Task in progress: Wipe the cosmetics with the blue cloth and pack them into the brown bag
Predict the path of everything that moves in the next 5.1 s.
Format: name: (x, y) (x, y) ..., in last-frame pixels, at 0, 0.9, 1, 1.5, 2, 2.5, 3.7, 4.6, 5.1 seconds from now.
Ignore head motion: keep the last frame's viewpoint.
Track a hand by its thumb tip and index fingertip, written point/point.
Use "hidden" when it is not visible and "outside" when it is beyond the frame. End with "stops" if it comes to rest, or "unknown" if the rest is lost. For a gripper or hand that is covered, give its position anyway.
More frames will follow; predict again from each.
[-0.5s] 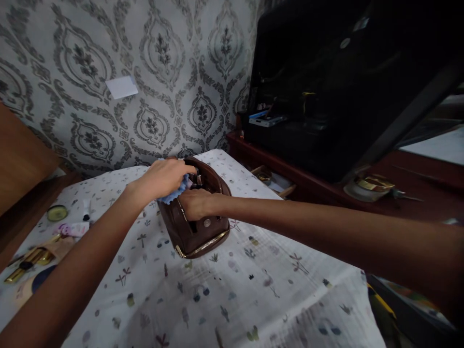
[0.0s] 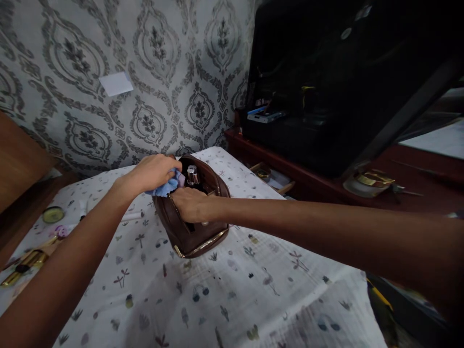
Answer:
blue cloth: (167, 187) (168, 186) (168, 186) (169, 187) (169, 186) (169, 184) (134, 248) (137, 243) (132, 245)
left hand: (170, 172)/(177, 174) (173, 175)/(181, 175) (173, 175)/(180, 174) (173, 175)/(181, 174) (173, 175)/(181, 174) (174, 172)/(181, 168) (123, 246)/(135, 241) (130, 233)/(134, 235) (122, 237)/(126, 235)

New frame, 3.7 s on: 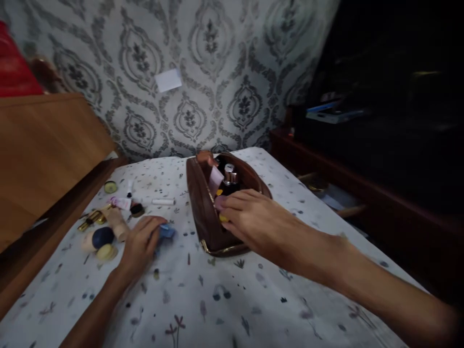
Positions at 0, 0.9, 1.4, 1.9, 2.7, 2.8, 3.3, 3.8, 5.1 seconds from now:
blue cloth: (165, 232) (166, 228) (162, 228) (151, 227) (150, 227) (137, 214) (128, 213) hidden (159, 214)
small jar with black lid: (137, 209) (137, 209) (137, 209) (137, 209) (137, 209) (137, 209) (137, 209) (137, 209) (147, 209)
left hand: (157, 228)/(166, 225) (162, 218)/(165, 220) (155, 219)/(158, 219) (147, 219)/(136, 210) (141, 211)/(143, 214) (128, 201)/(129, 202) (120, 204)/(127, 202) unknown
right hand: (225, 219)/(222, 226) (165, 245)/(159, 247) (165, 247)/(158, 250) (165, 250)/(158, 253) stops

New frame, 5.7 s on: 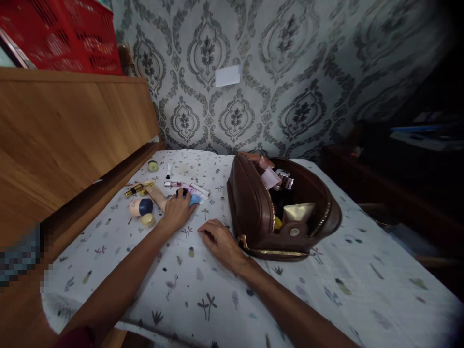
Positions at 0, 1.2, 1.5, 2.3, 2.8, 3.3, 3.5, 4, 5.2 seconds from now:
blue cloth: (194, 199) (201, 206) (204, 214) (200, 213) (200, 214) (200, 215) (204, 214) (205, 209) (206, 218)
small jar with black lid: (183, 192) (198, 217) (197, 219) (194, 225) (195, 220) (200, 223) (203, 222) (209, 219) (215, 222)
left hand: (195, 204)/(189, 197) (206, 205)/(202, 211) (211, 213)/(205, 219) (213, 208)/(207, 208) (213, 207)/(207, 206) (213, 203)/(209, 208) (212, 206)/(213, 206) (215, 215)/(211, 197) (218, 218)/(204, 227)
right hand: (203, 233)/(197, 235) (203, 231)/(199, 231) (203, 232)/(204, 226) (199, 236)/(203, 216) (203, 232)/(206, 213) (203, 231)/(203, 219) (205, 230)/(204, 218) (207, 225)/(210, 214) (213, 226)/(215, 208)

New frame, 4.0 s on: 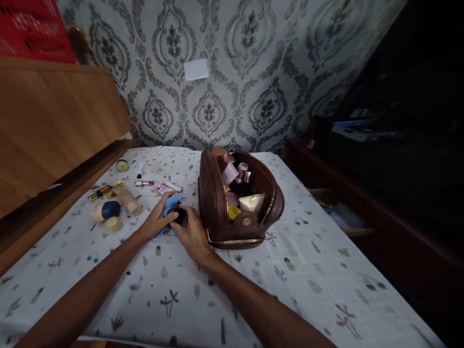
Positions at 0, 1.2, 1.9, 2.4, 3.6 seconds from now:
blue cloth: (170, 206) (174, 214) (169, 217) (161, 231) (206, 207)
small jar with black lid: (180, 216) (183, 214) (180, 218) (175, 217) (243, 186)
left hand: (179, 211)/(179, 194) (185, 214)/(174, 224) (176, 215)/(168, 226) (165, 211)/(159, 227) (203, 212)/(231, 198)
right hand: (173, 222)/(176, 211) (180, 222)/(182, 204) (174, 224)/(175, 211) (168, 226)/(173, 209) (244, 192)/(240, 180)

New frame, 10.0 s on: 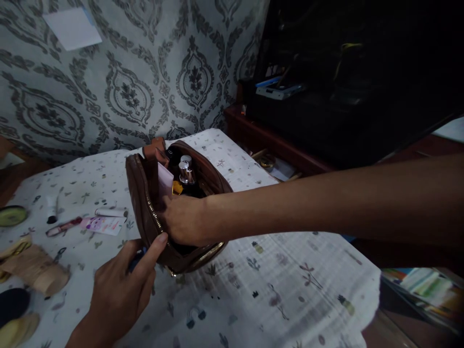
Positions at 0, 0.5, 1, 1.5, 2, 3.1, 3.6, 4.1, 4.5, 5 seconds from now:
blue cloth: (137, 258) (135, 259) (137, 255) (124, 260) (99, 260) (46, 285) (90, 266) (83, 276) (90, 305) (113, 287)
pink and white sachet: (102, 225) (102, 225) (102, 225) (102, 225) (102, 225) (102, 225) (102, 225) (109, 225) (119, 253) (125, 273)
left hand: (146, 258)/(162, 236) (145, 258)/(163, 232) (144, 256)/(165, 231) (125, 252)/(127, 226) (98, 254)/(103, 238) (35, 255)/(45, 244) (90, 223)/(96, 217) (91, 227)/(92, 231) (110, 255)/(102, 273) (127, 246)/(133, 238)

